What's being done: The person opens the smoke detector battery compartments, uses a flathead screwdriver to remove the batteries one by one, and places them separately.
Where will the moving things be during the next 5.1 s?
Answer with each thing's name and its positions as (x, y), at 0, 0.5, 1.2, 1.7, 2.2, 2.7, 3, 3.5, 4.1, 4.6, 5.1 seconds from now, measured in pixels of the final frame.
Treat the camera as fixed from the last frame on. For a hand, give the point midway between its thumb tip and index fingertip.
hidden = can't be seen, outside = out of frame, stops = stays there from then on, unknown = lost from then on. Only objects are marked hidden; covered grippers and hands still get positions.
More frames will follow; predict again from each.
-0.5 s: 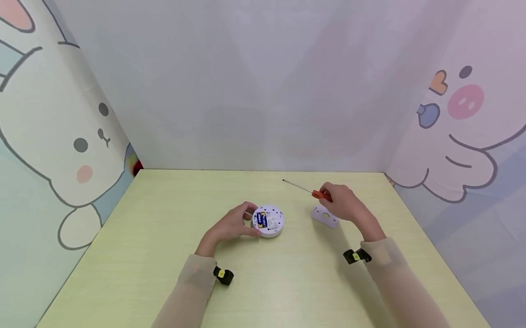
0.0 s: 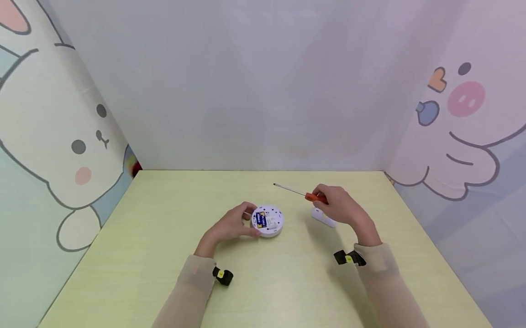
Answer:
orange-handled flathead screwdriver: (307, 196) (307, 199) (307, 199) (308, 199) (309, 199) (310, 199) (309, 200) (310, 199) (310, 200) (309, 203) (311, 207)

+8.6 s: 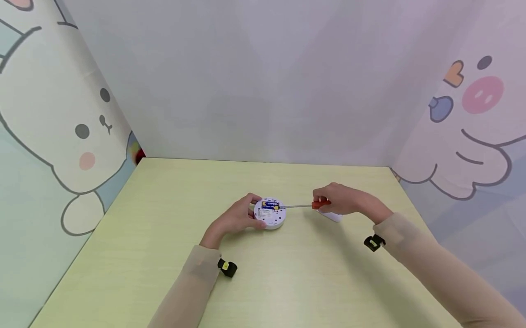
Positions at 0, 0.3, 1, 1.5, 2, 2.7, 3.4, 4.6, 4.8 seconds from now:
orange-handled flathead screwdriver: (313, 205) (313, 210) (311, 212) (311, 215) (311, 215) (313, 214) (313, 194) stops
right hand: (321, 212) (322, 217) (320, 220) (318, 222) (319, 223) (321, 223) (319, 203) stops

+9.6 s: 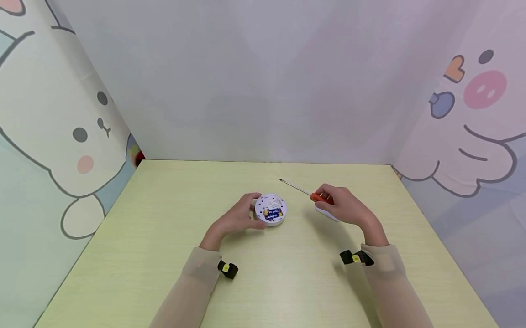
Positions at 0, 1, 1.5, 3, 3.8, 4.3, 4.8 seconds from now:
orange-handled flathead screwdriver: (313, 196) (313, 198) (316, 200) (301, 202) (301, 202) (308, 204) (314, 208)

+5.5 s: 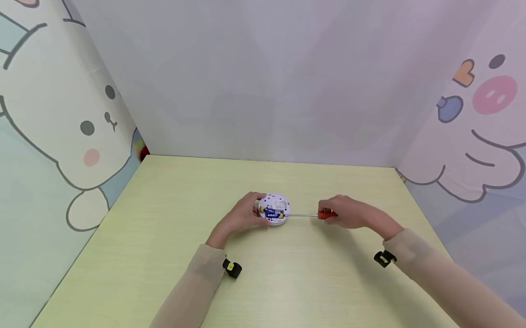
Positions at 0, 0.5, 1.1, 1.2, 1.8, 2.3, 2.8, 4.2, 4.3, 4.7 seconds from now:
orange-handled flathead screwdriver: (319, 215) (318, 219) (317, 219) (317, 219) (318, 219) (317, 218) (318, 218) (341, 190) stops
right hand: (327, 223) (325, 229) (325, 229) (325, 229) (324, 228) (324, 228) (325, 228) (348, 197) (347, 195) (347, 192)

